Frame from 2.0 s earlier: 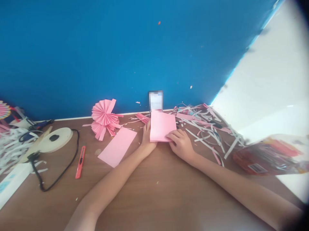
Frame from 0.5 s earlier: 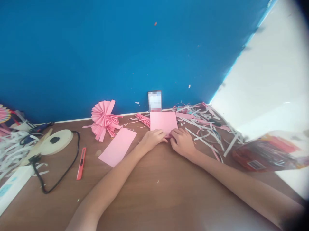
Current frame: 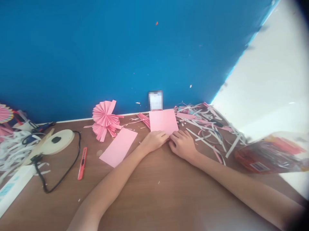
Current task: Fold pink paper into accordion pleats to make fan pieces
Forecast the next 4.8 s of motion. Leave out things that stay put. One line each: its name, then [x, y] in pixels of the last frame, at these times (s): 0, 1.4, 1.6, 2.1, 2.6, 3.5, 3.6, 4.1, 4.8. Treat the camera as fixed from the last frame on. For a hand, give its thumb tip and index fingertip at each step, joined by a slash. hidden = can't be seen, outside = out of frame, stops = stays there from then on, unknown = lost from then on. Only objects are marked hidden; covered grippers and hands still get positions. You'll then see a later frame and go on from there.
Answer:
left hand: [168, 139]/[165, 140] [161, 141]/[163, 140] [157, 140]/[162, 140] [158, 141]/[160, 140] [158, 142]/[161, 141] [156, 143]/[160, 137] [156, 143]/[159, 138] stops

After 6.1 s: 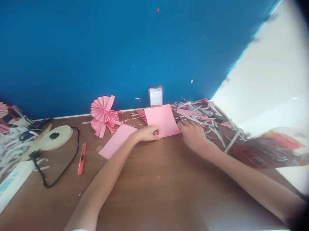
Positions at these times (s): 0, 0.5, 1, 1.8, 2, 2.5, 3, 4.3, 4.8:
right hand: [186, 132]/[180, 129] [185, 131]/[182, 131] [187, 133]/[183, 132] [181, 126]/[180, 129] [182, 129]/[181, 130] [181, 130]/[180, 130] [185, 121]/[184, 126] unknown

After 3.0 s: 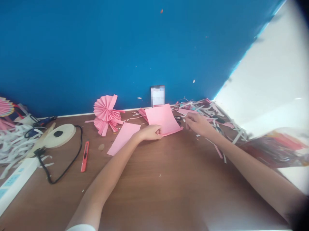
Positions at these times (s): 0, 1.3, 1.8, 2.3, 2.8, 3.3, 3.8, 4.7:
pink paper sheet with pleated edge: [163, 120] [163, 120] [163, 120] [163, 120] [152, 128] [153, 130] [154, 130] [153, 122]
left hand: [160, 138]/[160, 135] [164, 134]/[158, 136] [164, 134]/[159, 136] [165, 138]/[160, 137] [172, 133]/[175, 133] [173, 139]/[177, 136] [176, 141]/[178, 137] [169, 130]/[173, 130]

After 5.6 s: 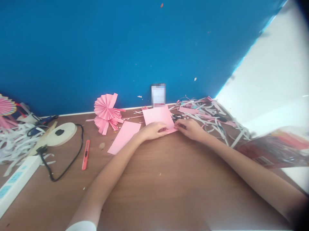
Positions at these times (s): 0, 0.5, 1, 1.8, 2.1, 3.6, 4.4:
left hand: [168, 133]/[170, 131] [163, 132]/[168, 133] [166, 139]/[166, 138] [166, 136]/[166, 136] [166, 135]/[164, 134] [166, 133]/[166, 132] [163, 132]/[167, 130]

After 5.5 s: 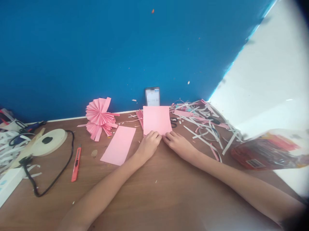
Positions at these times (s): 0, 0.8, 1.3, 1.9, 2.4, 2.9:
left hand: [156, 140]/[160, 140] [157, 146]/[161, 140] [155, 146]/[155, 138] [154, 145]/[152, 139] [154, 145]/[153, 139] [168, 145]/[168, 143]

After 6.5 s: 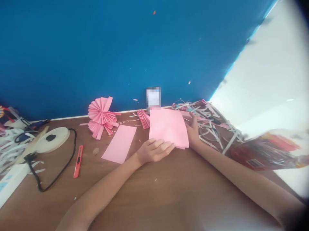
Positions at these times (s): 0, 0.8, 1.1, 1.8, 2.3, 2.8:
pink paper sheet with pleated edge: [168, 128] [160, 125] [162, 127] [164, 128] [167, 127] [171, 128]
left hand: [166, 149]/[174, 148] [158, 140]/[159, 140] [164, 141]/[161, 142] [162, 137]/[165, 138] [163, 138]/[165, 134] [155, 132]/[150, 122]

